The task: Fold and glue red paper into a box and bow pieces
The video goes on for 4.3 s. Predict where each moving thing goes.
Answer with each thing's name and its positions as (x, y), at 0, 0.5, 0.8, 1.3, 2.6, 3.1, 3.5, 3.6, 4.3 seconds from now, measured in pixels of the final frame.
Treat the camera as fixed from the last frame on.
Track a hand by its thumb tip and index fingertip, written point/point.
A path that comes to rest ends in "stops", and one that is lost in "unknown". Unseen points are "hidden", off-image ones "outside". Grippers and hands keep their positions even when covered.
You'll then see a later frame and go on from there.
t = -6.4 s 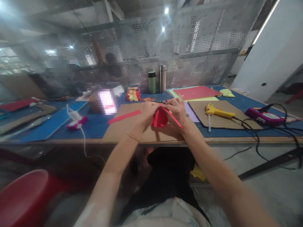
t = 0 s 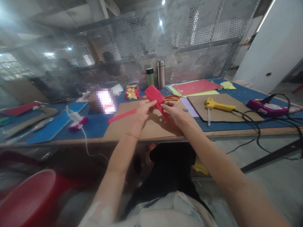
red paper box: (155, 96) (154, 100) (155, 102) (157, 107) (158, 108) (158, 108) (149, 102) stops
left hand: (158, 102)/(156, 103) (158, 102)/(154, 103) (158, 103)/(154, 97) (159, 104)/(158, 98) (158, 101)/(161, 103) (158, 101)/(160, 103) (149, 91)/(149, 93) unknown
right hand: (158, 104)/(161, 108) (164, 102)/(161, 103) (159, 106)/(156, 107) (158, 108)/(156, 108) (167, 98)/(166, 101) (165, 98)/(163, 103) (184, 88)/(182, 97) (186, 86)/(185, 94) (164, 97)/(165, 94)

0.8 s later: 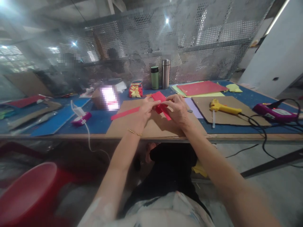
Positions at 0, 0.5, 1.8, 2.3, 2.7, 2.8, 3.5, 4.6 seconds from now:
red paper box: (159, 101) (162, 106) (163, 107) (162, 107) (153, 100) (153, 100) (155, 100) (149, 108)
red and yellow scissors: (175, 99) (175, 99) (175, 99) (175, 99) (175, 99) (175, 99) (175, 99) (174, 108)
left hand: (163, 102)/(159, 96) (163, 103)/(163, 97) (163, 100)/(165, 102) (163, 100)/(164, 102) (154, 89)/(154, 92) unknown
right hand: (163, 105)/(160, 105) (162, 107)/(160, 107) (172, 97)/(171, 100) (170, 97)/(167, 102) (191, 88)/(188, 96) (193, 85)/(191, 94) (168, 97)/(169, 93) (165, 110)/(166, 107)

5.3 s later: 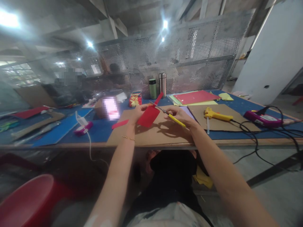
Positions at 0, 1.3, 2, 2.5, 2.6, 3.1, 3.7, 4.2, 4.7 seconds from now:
red paper box: (149, 116) (147, 110) (159, 116) (164, 118) (164, 118) (163, 122) stops
red and yellow scissors: (169, 116) hidden (168, 126) stops
left hand: (153, 111)/(152, 110) (148, 103)/(147, 104) (162, 109)/(161, 111) (164, 113)/(164, 115) (165, 114)/(164, 115) (165, 116)/(165, 118) stops

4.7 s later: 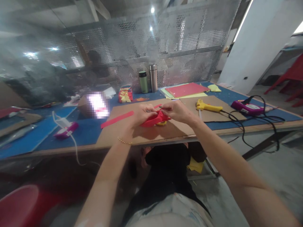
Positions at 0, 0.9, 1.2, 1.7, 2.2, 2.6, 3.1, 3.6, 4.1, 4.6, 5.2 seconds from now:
yellow hot glue gun: (207, 107) (206, 105) (204, 105) (177, 118) (173, 120) (175, 120) (174, 118) (174, 118) (176, 119) (179, 118) (192, 115)
right hand: (163, 111)/(167, 116) (206, 108)/(207, 107) (202, 109)/(204, 110) (185, 126)/(176, 120) (182, 129)/(173, 123) (184, 127)/(176, 124) (183, 126)/(177, 124) (183, 127)/(177, 124) (184, 126)/(178, 124) (187, 125)/(180, 121) unknown

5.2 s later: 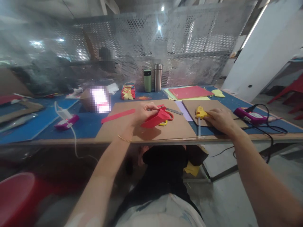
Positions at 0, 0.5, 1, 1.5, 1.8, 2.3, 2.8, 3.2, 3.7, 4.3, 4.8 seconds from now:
yellow hot glue gun: (196, 117) (208, 116) stops

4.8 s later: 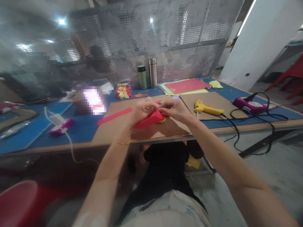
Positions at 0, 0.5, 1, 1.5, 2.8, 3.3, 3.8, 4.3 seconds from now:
red paper box: (151, 119) (150, 118) (151, 118) (151, 120) (150, 121) (150, 121) (152, 113) (154, 114)
left hand: (158, 107)/(156, 112) (153, 112)/(158, 109) (155, 112)/(157, 114) (155, 113)/(157, 115) (155, 116)/(157, 117) (158, 113)/(157, 114) (156, 107)/(155, 108) (158, 112)/(157, 114)
right hand: (155, 110)/(158, 112) (158, 112)/(161, 114) (159, 111)/(164, 114) (163, 113)/(165, 114) (162, 116)/(165, 117) (159, 110)/(167, 115) (159, 114)/(156, 108) (157, 112)/(158, 112)

